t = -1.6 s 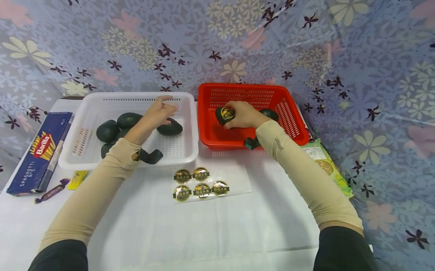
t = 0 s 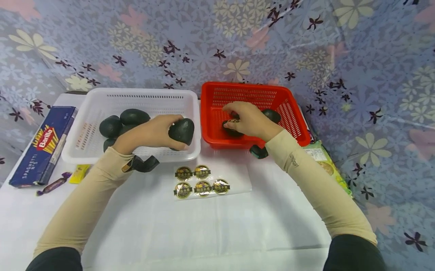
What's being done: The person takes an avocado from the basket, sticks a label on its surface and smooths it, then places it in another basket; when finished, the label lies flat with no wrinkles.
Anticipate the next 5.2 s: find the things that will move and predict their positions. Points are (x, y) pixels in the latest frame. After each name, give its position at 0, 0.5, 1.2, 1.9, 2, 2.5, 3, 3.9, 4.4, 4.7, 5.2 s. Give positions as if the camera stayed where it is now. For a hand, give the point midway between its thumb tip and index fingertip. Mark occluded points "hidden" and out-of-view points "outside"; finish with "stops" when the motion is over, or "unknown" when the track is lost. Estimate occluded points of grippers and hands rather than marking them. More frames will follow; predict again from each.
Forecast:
dark green avocado: (181, 132) (195, 178) (195, 185) (195, 185) (194, 185) (195, 186) (201, 176) (203, 159) stops
round black and gold sticker: (221, 186) (221, 186) (220, 187) (220, 186) (220, 187) (225, 191) (231, 175) (216, 164) (217, 165) (213, 166) (210, 168)
left hand: (193, 136) (208, 185) (204, 192) (204, 191) (204, 191) (202, 193) (216, 178) (219, 165) (222, 163) (220, 154) (216, 153)
right hand: (229, 120) (235, 177) (223, 188) (224, 189) (225, 189) (231, 187) (234, 175) (220, 159) (220, 160) (220, 156) (220, 155)

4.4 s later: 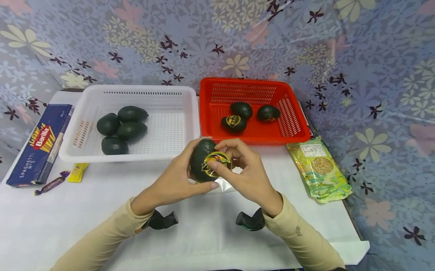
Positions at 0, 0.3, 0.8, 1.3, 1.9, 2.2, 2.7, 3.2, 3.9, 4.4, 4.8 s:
dark green avocado: (204, 160) (205, 160) (203, 160) (201, 156) (203, 144) (213, 131) (252, 106) (264, 120) (257, 126) stops
dark green avocado: (132, 130) (132, 130) (132, 130) (132, 130) (132, 130) (132, 130) (132, 130) (132, 130) (133, 130) (137, 129) (145, 115)
round black and gold sticker: (217, 164) (213, 165) (210, 167) (205, 158) (207, 145) (219, 132) (254, 104) (262, 116) (255, 124) (257, 124) (254, 121)
left hand: (222, 161) (219, 152) (216, 152) (210, 143) (208, 129) (217, 118) (186, 93) (157, 109) (147, 129) (153, 129) (152, 108)
right hand: (220, 158) (220, 154) (219, 154) (217, 151) (217, 142) (216, 133) (254, 108) (264, 121) (260, 127) (260, 127) (256, 119)

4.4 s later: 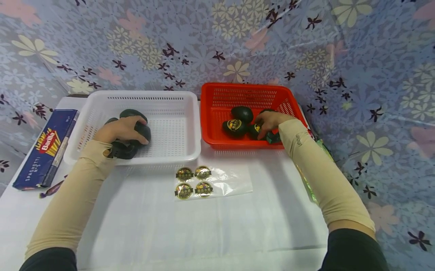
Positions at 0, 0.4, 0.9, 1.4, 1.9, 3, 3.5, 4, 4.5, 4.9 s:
dark green avocado: (139, 132) (146, 118) (157, 143) (189, 182) (187, 185) (187, 185) (186, 186) (193, 180) (194, 164) (193, 164)
round black and gold sticker: (258, 127) (255, 125) (250, 121) stops
round black and gold sticker: (203, 172) (203, 172) (203, 172) (203, 172) (201, 171) (202, 172) (210, 171) (214, 162) (208, 166) (207, 168)
left hand: (155, 133) (154, 111) (175, 138) (204, 184) (200, 187) (200, 189) (199, 188) (211, 177) (212, 165) (212, 165)
right hand: (261, 130) (257, 122) (224, 162) (210, 171) (208, 172) (208, 173) (218, 170) (218, 159) (213, 162) (210, 164)

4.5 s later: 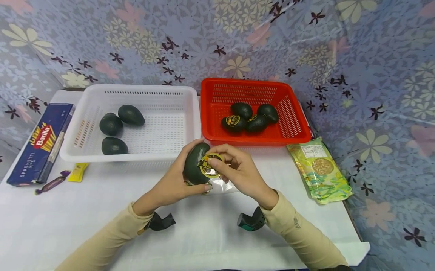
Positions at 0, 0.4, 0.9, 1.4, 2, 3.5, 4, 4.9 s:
dark green avocado: (198, 163) (198, 164) (198, 164) (198, 167) (201, 145) (278, 124) (276, 127) (278, 129)
dark green avocado: (114, 146) (114, 146) (114, 146) (114, 146) (114, 146) (115, 147) (120, 144) (147, 128)
round black and gold sticker: (211, 165) (211, 167) (204, 168) (200, 170) (209, 149) (276, 120) (273, 126) (281, 123)
left hand: (213, 163) (214, 164) (210, 151) (206, 150) (206, 132) (137, 139) (132, 145) (162, 124)
right hand: (215, 160) (212, 162) (211, 159) (209, 161) (205, 149) (279, 125) (278, 130) (237, 142)

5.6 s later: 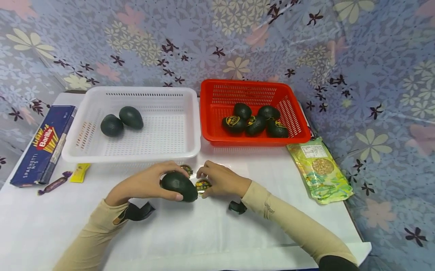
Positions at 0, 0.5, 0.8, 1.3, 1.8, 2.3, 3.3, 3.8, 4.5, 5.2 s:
dark green avocado: (179, 186) (183, 182) (183, 182) (185, 188) (187, 163) (189, 154) (189, 159) (189, 160) (192, 153) (210, 130)
round black and gold sticker: (203, 185) (203, 187) (203, 188) (212, 182) (211, 161) (197, 157) (193, 166) (193, 166) (194, 156) (214, 133)
left hand: (192, 187) (192, 177) (192, 178) (196, 182) (197, 157) (204, 154) (199, 148) (199, 149) (197, 140) (204, 117)
right hand: (206, 187) (207, 188) (209, 190) (214, 185) (219, 158) (209, 154) (206, 154) (207, 156) (210, 156) (215, 131)

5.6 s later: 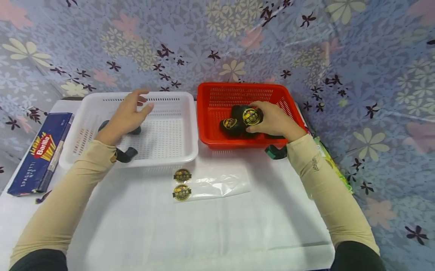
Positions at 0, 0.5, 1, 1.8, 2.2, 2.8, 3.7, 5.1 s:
dark green avocado: (251, 119) (252, 128) (244, 134) stops
dark green avocado: (105, 127) (105, 127) (111, 139) (108, 143) (109, 144) (109, 107) (167, 203) (167, 206)
dark green avocado: (135, 128) (129, 122) (128, 124) (128, 128) (123, 135) stops
round black and gold sticker: (251, 117) (250, 128) (242, 134) stops
left hand: (157, 98) (132, 116) (126, 133) (128, 136) (128, 139) (118, 99) (186, 200) (185, 208)
right hand: (252, 119) (254, 129) (248, 134) (245, 134) (241, 131) (220, 161) (186, 176) (188, 175)

